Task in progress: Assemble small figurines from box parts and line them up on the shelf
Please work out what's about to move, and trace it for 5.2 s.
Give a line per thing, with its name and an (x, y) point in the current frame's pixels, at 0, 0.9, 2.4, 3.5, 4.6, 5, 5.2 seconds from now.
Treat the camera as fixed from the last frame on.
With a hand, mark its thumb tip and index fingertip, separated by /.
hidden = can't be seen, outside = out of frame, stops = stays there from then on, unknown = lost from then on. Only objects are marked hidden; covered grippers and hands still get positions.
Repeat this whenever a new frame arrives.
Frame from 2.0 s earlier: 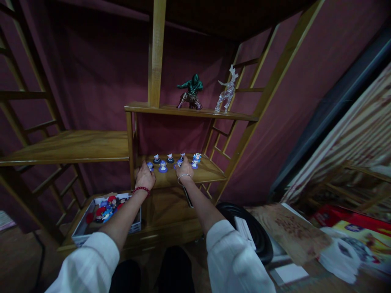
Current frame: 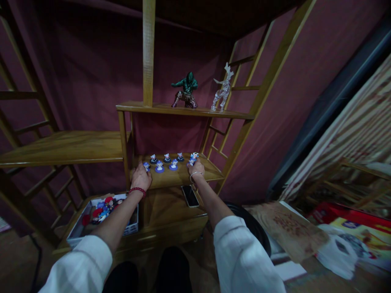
left hand: (148, 171)/(142, 161) (148, 171)/(141, 162) (192, 180)/(189, 171) (190, 177)/(185, 172) (187, 183)/(187, 177) (180, 187)/(179, 180) (173, 185)/(171, 179)
right hand: (189, 165)/(195, 159) (186, 166)/(191, 159) (193, 173)/(190, 166) (193, 175)/(190, 164) (195, 177)/(193, 164) (196, 179)/(189, 172) (185, 182)/(178, 175)

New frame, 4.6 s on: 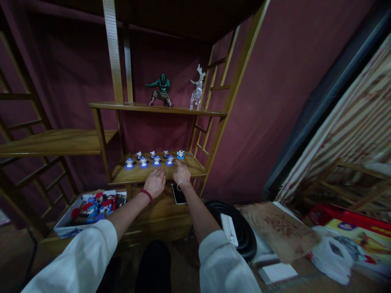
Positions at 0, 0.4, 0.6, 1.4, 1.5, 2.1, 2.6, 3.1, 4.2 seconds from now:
left hand: (165, 177)/(167, 172) (158, 179)/(160, 174) (151, 178)/(152, 172) (137, 175)/(137, 170) (137, 175)/(136, 170) (135, 175)/(133, 170) (125, 188)/(131, 177) (117, 192)/(126, 178) (116, 194)/(126, 178)
right hand: (177, 171)/(176, 160) (176, 173)/(170, 166) (165, 176)/(159, 169) (148, 173)/(145, 168) (147, 173)/(145, 168) (148, 172)/(145, 168) (139, 179)/(135, 173) (129, 174)/(128, 168) (133, 176)/(129, 171)

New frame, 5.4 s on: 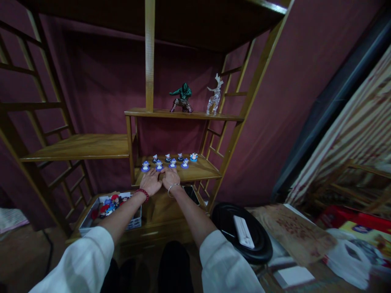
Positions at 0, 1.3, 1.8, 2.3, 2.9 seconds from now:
left hand: (159, 180)/(161, 173) (154, 195)/(159, 180) (152, 203)/(158, 189) (141, 211)/(149, 202) (127, 228)/(135, 217)
right hand: (166, 176)/(161, 173) (167, 182)/(162, 177) (160, 197)/(154, 188) (146, 206)/(140, 200) (134, 221)/(128, 217)

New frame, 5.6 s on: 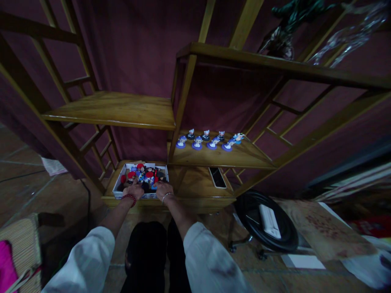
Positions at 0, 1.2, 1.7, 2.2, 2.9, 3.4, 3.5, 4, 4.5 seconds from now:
small white and black figurine: hidden hidden (156, 186) (161, 194) (169, 212) (170, 217) (169, 218) (166, 216) (167, 209)
left hand: (141, 190)/(144, 188) (144, 183)/(147, 181) (151, 186)/(155, 184) (157, 196)/(161, 190) (164, 211)/(168, 204) (168, 217)/(170, 215) (167, 217)/(169, 217) (161, 210)/(166, 206) (163, 201)/(165, 203)
right hand: (158, 190)/(153, 187) (155, 189)/(154, 179) (155, 191)/(153, 180) (163, 198)/(158, 189) (170, 213)/(166, 211) (173, 210)/(171, 212) (173, 208)/(171, 213) (171, 208)/(170, 213) (169, 208)/(167, 207)

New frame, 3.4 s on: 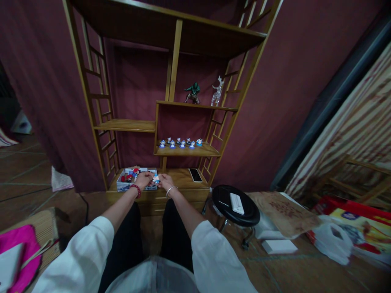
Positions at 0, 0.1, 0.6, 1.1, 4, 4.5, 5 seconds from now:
left hand: (155, 176)/(156, 176) (154, 177)/(155, 177) (151, 178)/(154, 177) (152, 176)/(154, 178) (146, 183)/(145, 183) unknown

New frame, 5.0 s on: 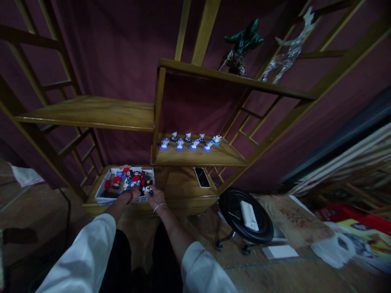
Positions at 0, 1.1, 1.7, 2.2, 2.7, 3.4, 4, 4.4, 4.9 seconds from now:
small white and black figurine: (149, 190) (148, 190) (150, 189) (153, 194) (159, 202) (165, 215) stops
light blue round base: hidden hidden hidden (144, 194) (148, 203) (154, 217) (152, 221) stops
right hand: (146, 192)/(145, 188) (147, 192)/(145, 188) (148, 192)/(147, 189) (150, 196)/(150, 195) (155, 204)/(155, 203) (161, 220)/(162, 209) (163, 219)/(162, 212) stops

